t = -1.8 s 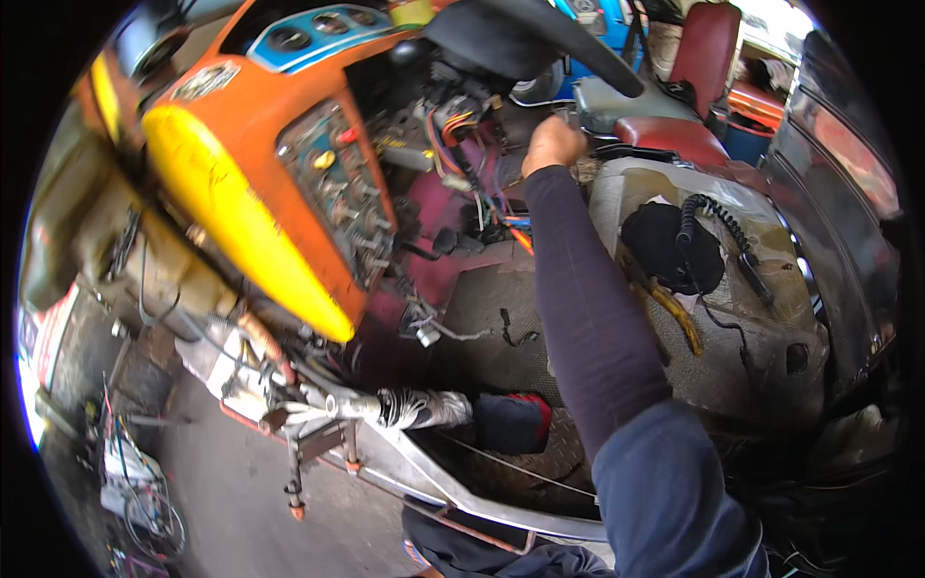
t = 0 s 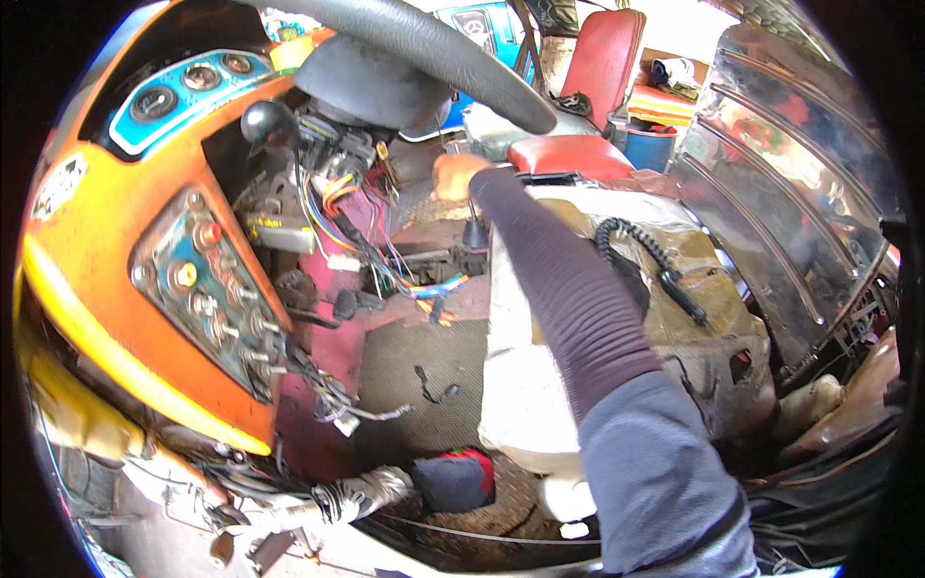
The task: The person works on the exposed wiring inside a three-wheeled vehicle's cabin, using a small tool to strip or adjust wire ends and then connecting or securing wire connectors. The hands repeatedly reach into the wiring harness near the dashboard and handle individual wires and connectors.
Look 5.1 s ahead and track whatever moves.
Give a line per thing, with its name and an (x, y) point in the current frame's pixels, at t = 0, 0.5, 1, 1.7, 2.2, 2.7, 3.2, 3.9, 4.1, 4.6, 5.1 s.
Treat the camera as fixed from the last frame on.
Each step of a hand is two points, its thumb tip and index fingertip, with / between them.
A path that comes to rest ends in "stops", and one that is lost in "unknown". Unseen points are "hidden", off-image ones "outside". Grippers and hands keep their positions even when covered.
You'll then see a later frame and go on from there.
right hand: (442, 189)/(445, 180) (654, 260)/(673, 249) (498, 290)/(500, 279) (335, 300)/(335, 290) (336, 288)/(333, 281) (332, 304)/(334, 296) (327, 311)/(334, 298) (332, 321)/(335, 310) (331, 319)/(343, 307) (329, 301)/(321, 293) (329, 316)/(336, 311)

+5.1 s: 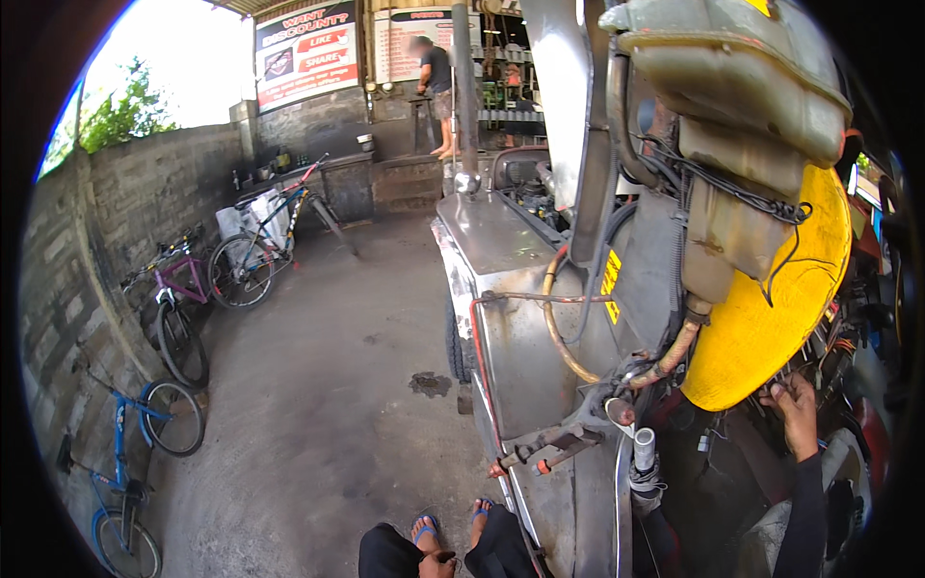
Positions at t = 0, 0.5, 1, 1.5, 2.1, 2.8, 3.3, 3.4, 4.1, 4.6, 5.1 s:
left hand: (455, 558)/(453, 553) (459, 560)/(456, 555) (456, 557)/(454, 554) (460, 560)/(459, 556) (449, 558)/(451, 556) (451, 565)/(452, 563) (459, 554)/(458, 548) (462, 551)/(457, 540) (450, 564)/(442, 553) (689, 465)/(683, 431) (709, 422)/(718, 430)
right hand: (776, 386)/(773, 386) (776, 378)/(776, 389) (783, 376)/(777, 366) (796, 395)/(795, 403) (767, 370)/(767, 374) (768, 386)/(760, 395) (757, 365)/(758, 368) (757, 365)/(757, 366) (763, 388)/(758, 378) (769, 382)/(763, 383) (764, 375)/(767, 373)

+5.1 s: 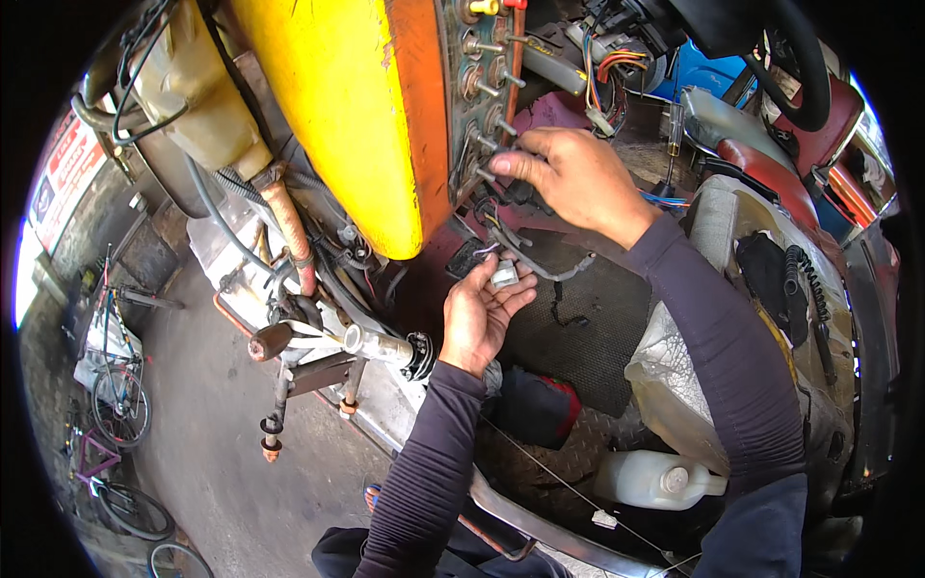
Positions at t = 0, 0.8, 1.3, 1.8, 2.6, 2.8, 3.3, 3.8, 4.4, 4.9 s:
wire harness with white plastic connector: (504, 273) (502, 272) (500, 271) (490, 271) (481, 284) (472, 280) (467, 281) (485, 283) stops
left hand: (485, 257)/(508, 258) (504, 274)/(505, 254) (480, 260)/(508, 261) (466, 262)/(498, 266) (457, 276)/(486, 271) (451, 273)/(479, 269) (442, 264)/(470, 268) (472, 269)/(490, 272) stops
right hand: (489, 165)/(513, 160) (493, 162)/(512, 163) (567, 263)/(548, 234) (548, 350)/(517, 260) (537, 365)/(499, 304) (532, 361)/(484, 302) (532, 375)/(485, 325) (551, 239)/(573, 239) (510, 160)/(531, 165) (508, 173)/(516, 173)

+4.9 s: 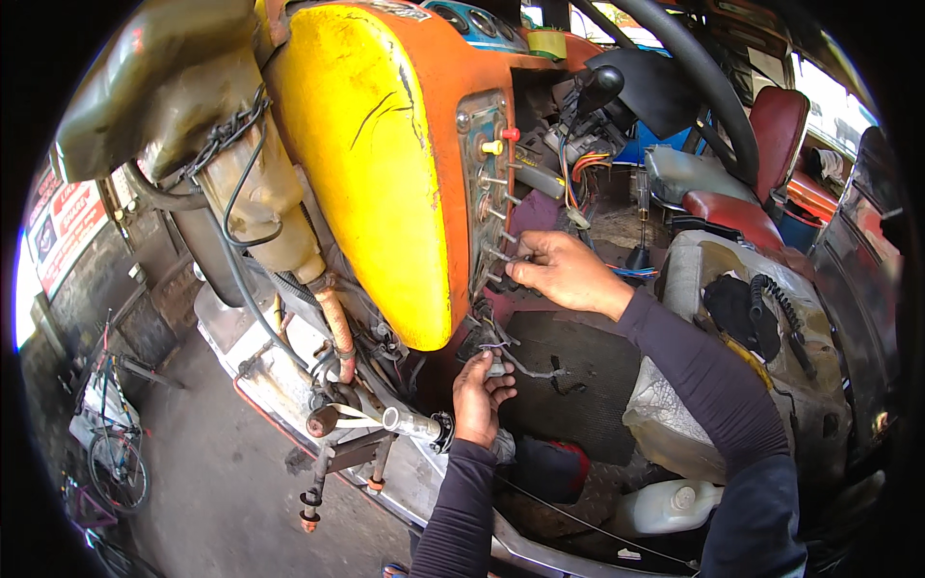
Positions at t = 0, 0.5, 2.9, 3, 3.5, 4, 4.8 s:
circuit test light with black coiled cord: (785, 311) (785, 311) hidden (862, 166) (493, 449) (529, 440) (515, 487)
left hand: (485, 353)/(498, 354) (484, 348)/(505, 347) (529, 427)/(564, 376) (467, 446)/(504, 423) (449, 453)/(450, 422) (419, 486)/(418, 450) (434, 573)/(438, 564)

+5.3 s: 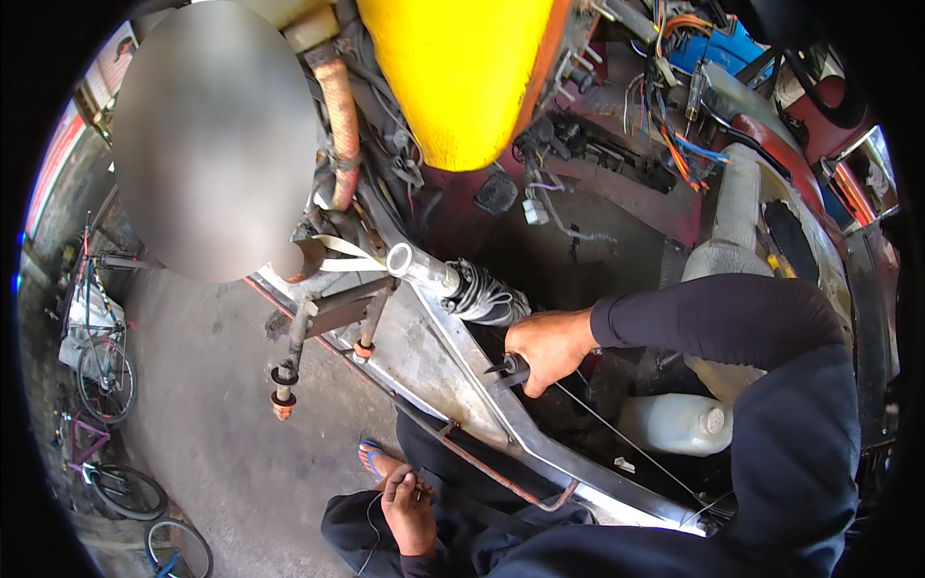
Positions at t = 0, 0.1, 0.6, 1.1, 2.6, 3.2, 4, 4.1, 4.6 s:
circuit test light with black coiled cord: (517, 367) (519, 366) (569, 245) (684, 26) (661, 39) (655, 40) (676, 27) stops
left hand: (407, 478)/(412, 469) (407, 479)/(411, 473) (402, 448)/(404, 440) (532, 226)/(479, 196) (534, 187)/(544, 203) (530, 186)/(539, 204) stops
right hand: (534, 392)/(535, 371) (537, 392)/(537, 372) (546, 267)/(547, 255) outside (613, 29)/(612, 34) (607, 29)/(608, 34) (627, 7)/(632, 18) (626, 6)/(635, 19) (627, 14)/(636, 22)

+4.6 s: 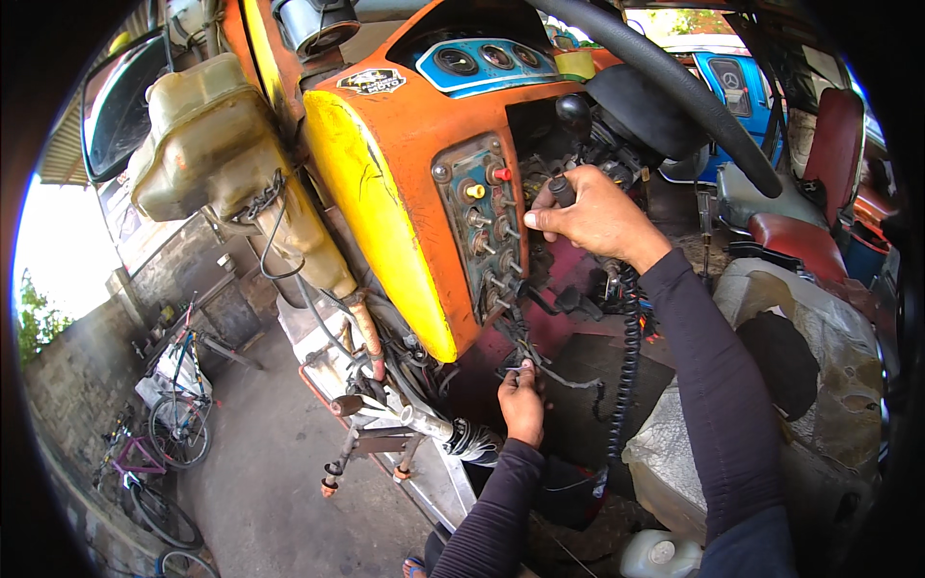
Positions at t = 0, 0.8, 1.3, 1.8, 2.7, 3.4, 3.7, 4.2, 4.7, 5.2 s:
circuit test light with black coiled cord: (577, 211) (579, 229) (581, 318) (613, 318) (589, 360) (615, 332) (592, 419) hidden hidden hidden
wire harness with white plastic connector: (523, 371) (522, 372) (539, 379) (539, 379) (538, 368) (547, 378) (548, 373) (571, 367) (576, 364) (562, 374)
left hand: (526, 360)/(536, 374) (527, 360)/(537, 369) (530, 364)/(542, 359) (522, 370)/(543, 359) (544, 369)/(537, 360) (514, 358)/(519, 354) (512, 359)/(525, 347) (555, 347)/(542, 334) (557, 341)/(548, 331) (534, 331)/(529, 326)
right hand: (532, 221)/(545, 221) (547, 243)/(561, 245) (574, 338)/(579, 340) (588, 345)/(596, 339) (576, 378)/(580, 351) (602, 344)/(601, 321) (590, 428)/(583, 423) (616, 367)/(616, 371) (585, 335)/(583, 332) (579, 297)/(573, 298)

